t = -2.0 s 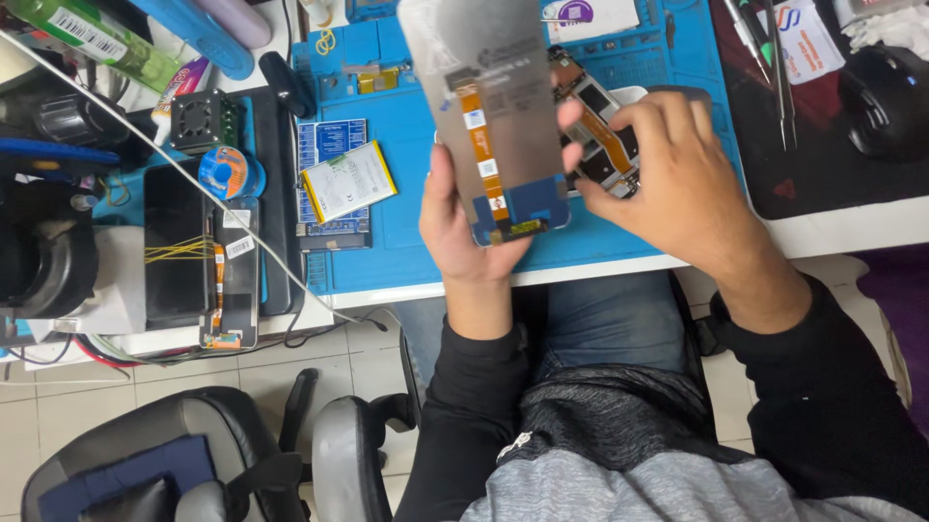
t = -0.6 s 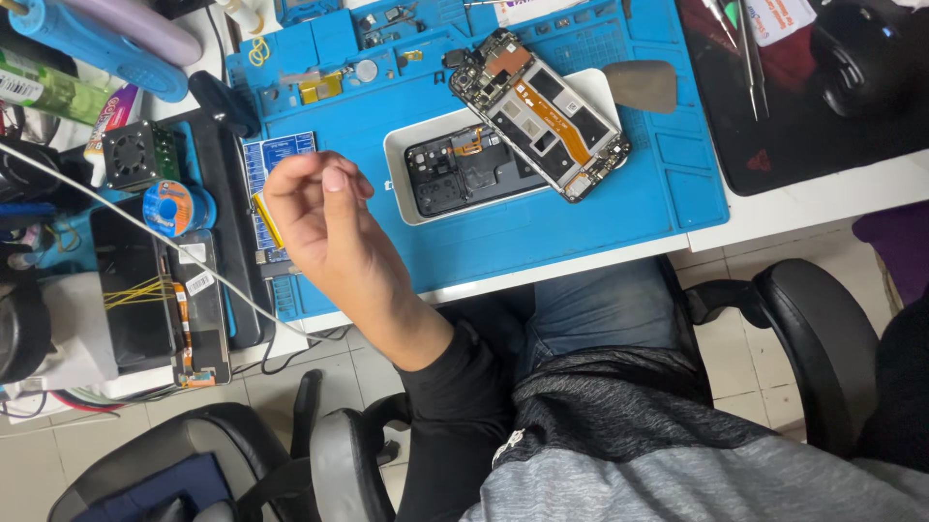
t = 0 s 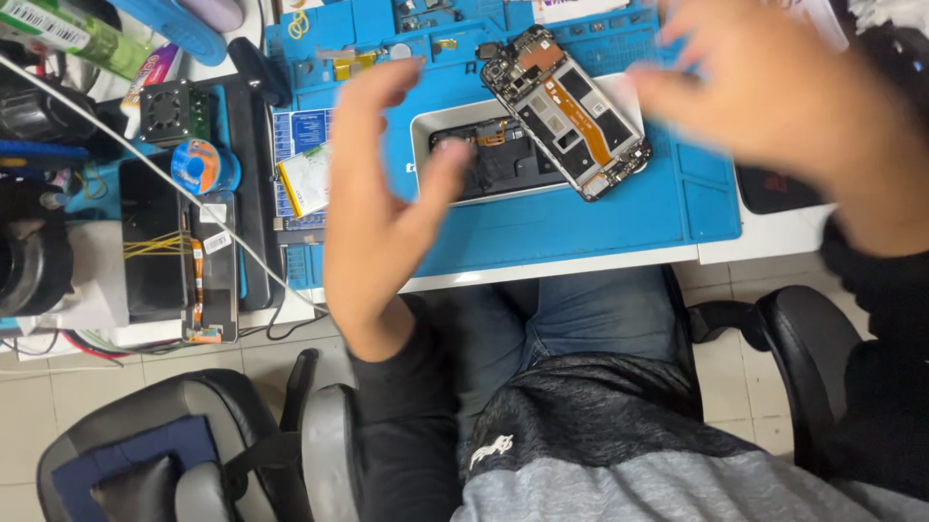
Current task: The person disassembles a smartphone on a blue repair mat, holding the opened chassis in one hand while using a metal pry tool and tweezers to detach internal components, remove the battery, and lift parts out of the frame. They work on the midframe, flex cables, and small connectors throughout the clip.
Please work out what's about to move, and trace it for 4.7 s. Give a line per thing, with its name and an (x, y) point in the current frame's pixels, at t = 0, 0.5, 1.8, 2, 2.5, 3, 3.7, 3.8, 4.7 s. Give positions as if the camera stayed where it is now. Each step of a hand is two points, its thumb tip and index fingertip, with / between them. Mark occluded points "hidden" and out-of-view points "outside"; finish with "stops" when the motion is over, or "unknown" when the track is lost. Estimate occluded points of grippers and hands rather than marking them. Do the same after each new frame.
phone midframe with orange flex cable: (563, 113) (569, 94) (663, 9) (655, 5) (599, 44) (544, 97) (573, 115) (569, 125) (553, 146)
white tray holding phone back cover: (515, 145) (524, 154) (400, 15) (404, 6) outside stops
phone motherboard with copper shield: (523, 64) (524, 63) hidden hidden outside (519, 27) (585, 40) (579, 57) (560, 89)
left hand: (463, 157)/(409, 89) (483, 214)/(469, 79) (366, 70)/(336, 12) (374, 69)/outside (579, 103)/(511, 21) (519, 132)/(486, 51) (552, 123)/(542, 69) (548, 138)/(541, 82) (538, 150)/(525, 94)
right hand: (634, 116)/outside (568, 158)/(581, 26) (646, 69)/outside (648, 67)/outside (583, 115)/outside (625, 98)/(642, 12) (614, 97)/(648, 12) (609, 107)/(637, 33) (585, 141)/(605, 71)

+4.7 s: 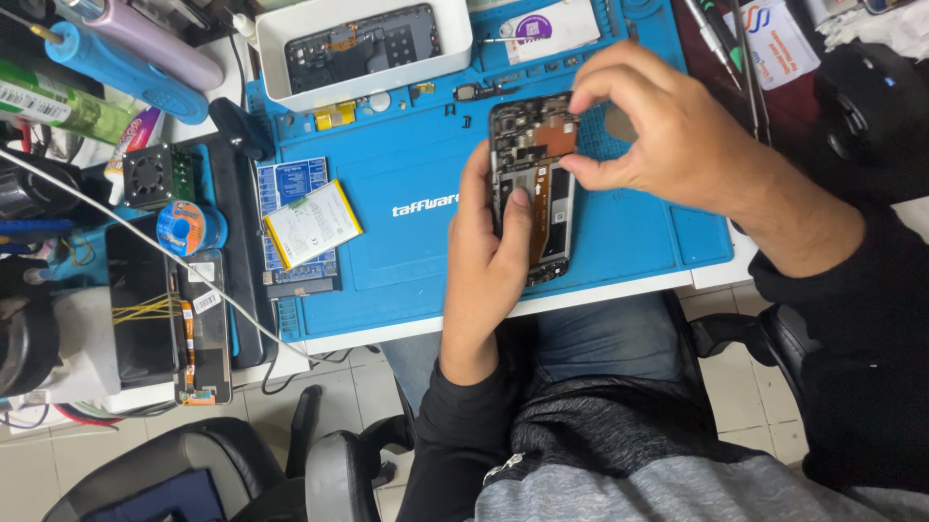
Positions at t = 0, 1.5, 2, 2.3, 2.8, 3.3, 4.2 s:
phone midframe with orange flex cable: (533, 186) (521, 199) (479, 205) (498, 218) (516, 225) (516, 203) (526, 226)
metal tweezers: (755, 80) (755, 80) (731, 91) (716, 97) (689, 109) (538, 244) (714, 93)
phone motherboard with copper shield: (534, 130) (511, 135) (454, 139) (483, 158) (508, 168) (507, 153) (515, 165)
left hand: (519, 189)/(502, 135) (505, 199)/(449, 120) (461, 196)/(386, 136) (482, 199)/(418, 142) (496, 206)/(443, 149) (503, 196)/(460, 154) (498, 202)/(452, 154)
right hand: (566, 175)/(579, 108) (595, 137)/(582, 99) unknown

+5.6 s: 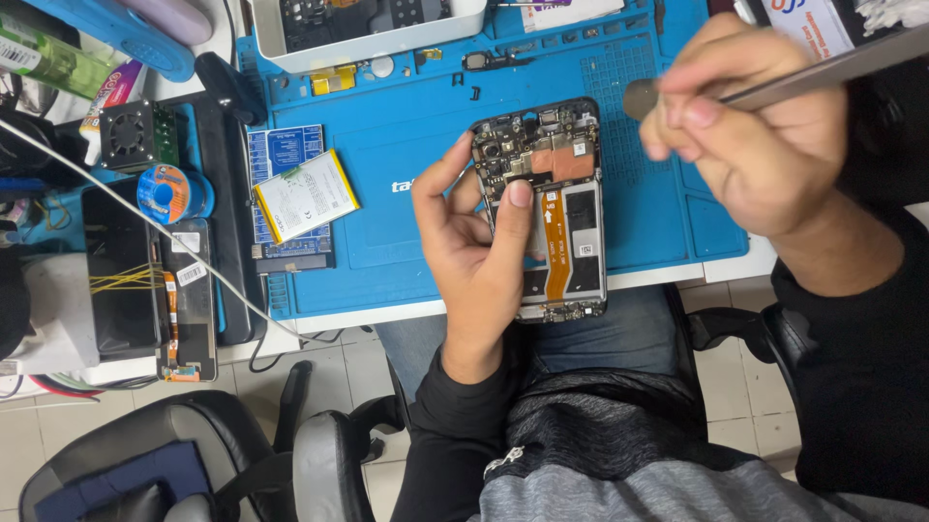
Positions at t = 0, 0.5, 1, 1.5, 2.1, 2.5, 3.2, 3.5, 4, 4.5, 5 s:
phone midframe with orange flex cable: (541, 210) (538, 196) (538, 192) (531, 191) (551, 192) (521, 188) (547, 194) (570, 197) (551, 187) (550, 196) (561, 210)
metal tweezers: (813, 80) (715, 231) (690, 179) (732, 138) (724, 57) (720, 38) (713, 9) (760, 53) (619, 203) (783, 57) (686, 113)
phone motherboard with copper shield: (536, 149) (534, 139) (540, 136) (528, 130) (576, 130) (643, 35) (586, 80) stops
left hand: (520, 189)/(465, 139) (525, 189)/(474, 146) (526, 184)/(479, 141) (515, 178)/(465, 135) (552, 177)/(504, 115) (510, 171)/(438, 109) (531, 185)/(469, 116) (557, 192)/(498, 120) (545, 172)/(485, 110) (538, 178)/(487, 110) (551, 194)/(504, 118)
right hand: (680, 107)/(667, 80) (590, 148)/(588, 123) (593, 148)/(604, 140) (609, 139)/(602, 107) (614, 112)/(611, 112) (677, 3)/(685, 30) outside/(712, 23) (803, 60)/(748, 66) (589, 168)/(590, 134) (632, 87)/(635, 78) (613, 89)/(611, 82)

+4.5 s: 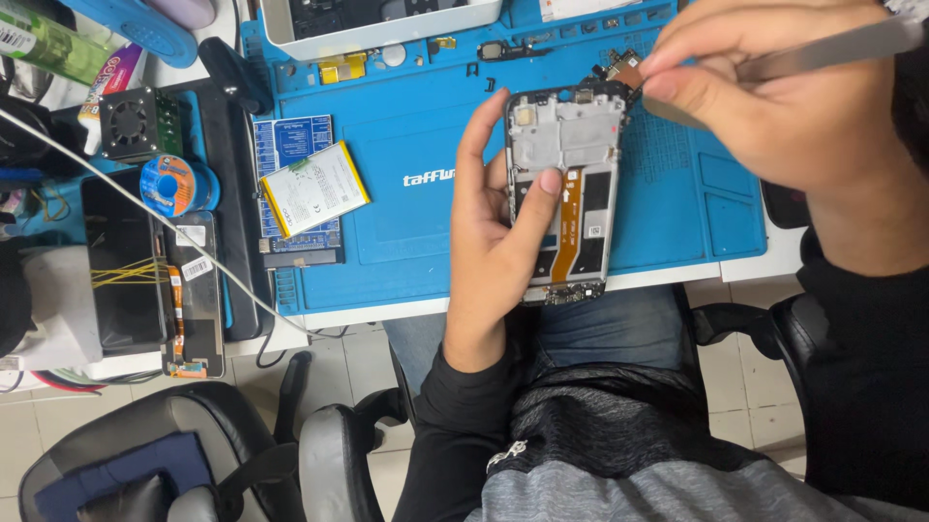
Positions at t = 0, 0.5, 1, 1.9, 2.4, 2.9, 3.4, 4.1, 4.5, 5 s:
phone midframe with orange flex cable: (565, 193) (576, 208) (579, 208) (576, 209) (579, 213) stops
metal tweezers: (813, 55) (712, 112) (690, 86) (652, 45) (663, 35) (756, 93) (761, 110) (760, 103) (758, 97) (762, 136)
left hand: (554, 175)/(502, 103) (566, 191)/(519, 112) (573, 193)/(525, 114) (571, 190)/(525, 115) (576, 195)/(527, 117) (572, 207)/(528, 128) stops
right hand: (653, 83)/(656, 73) (636, 86)/(635, 78) (644, 104)/(627, 78) (599, 113)/(587, 86) (639, 92)/(622, 70) (674, 116)/(716, 81) (657, 118)/(690, 92) (648, 125)/(682, 95) (655, 119)/(690, 84) (644, 121)/(669, 114)

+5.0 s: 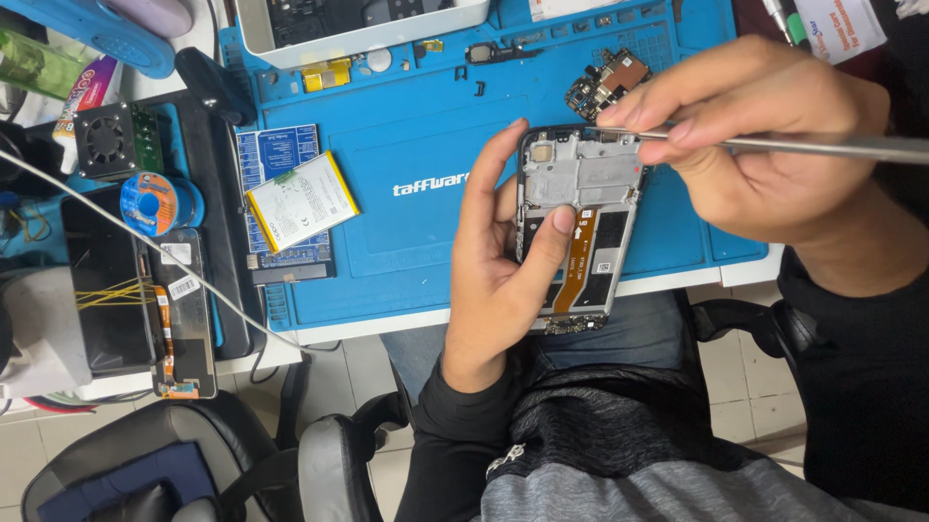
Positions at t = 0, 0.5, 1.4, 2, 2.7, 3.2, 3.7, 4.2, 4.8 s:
phone midframe with orange flex cable: (576, 228) (577, 228) (576, 228) (574, 225) (574, 227) (576, 228) (575, 227) (572, 215) (619, 205)
metal tweezers: (769, 144) (771, 146) (773, 169) (772, 166) (772, 167) (772, 170) (773, 161) (766, 119) (826, 38)
left hand: (571, 214)/(521, 135) (569, 215)/(520, 137) (569, 214)/(519, 139) (567, 211)/(515, 136) (567, 212)/(515, 137) (569, 214)/(516, 141) (569, 212)/(516, 137) (559, 200)/(504, 125) (603, 193)/(629, 122)
right hand: (644, 127)/(670, 122) (654, 136)/(678, 123) (648, 145)/(670, 143) (629, 148)/(661, 134) (632, 149)/(664, 139) (639, 154)/(668, 145) (646, 142)/(670, 132) (690, 136)/(713, 92) (809, 59)/(816, 32)

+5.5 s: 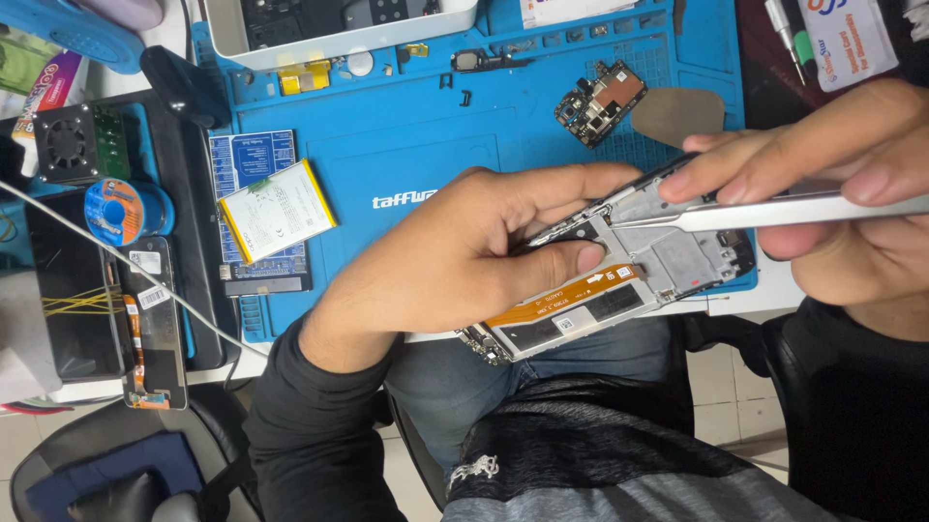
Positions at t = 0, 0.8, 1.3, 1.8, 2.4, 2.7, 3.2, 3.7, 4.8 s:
phone midframe with orange flex cable: (610, 265) (585, 231) (586, 228) (590, 235) (598, 246) (598, 249) (599, 263) (596, 261) (606, 263)
metal tweezers: (777, 213) (771, 240) (773, 220) (766, 232) (760, 247) (760, 248) (777, 219) (766, 215) (764, 210)
left hand: (598, 257)/(644, 177) (586, 222)/(621, 140) (572, 205)/(602, 129) (564, 217)/(604, 138) (577, 229)/(619, 149) (574, 235)/(615, 156) (575, 242)/(626, 170) stops
right hand: (779, 233)/(801, 173) (723, 283)/(715, 224) (710, 236)/(730, 183) (721, 252)/(721, 211) (721, 277)/(724, 229) (734, 272)/(786, 242) (744, 226)/(818, 170) (744, 228)/(814, 170) (760, 227)/(855, 153)

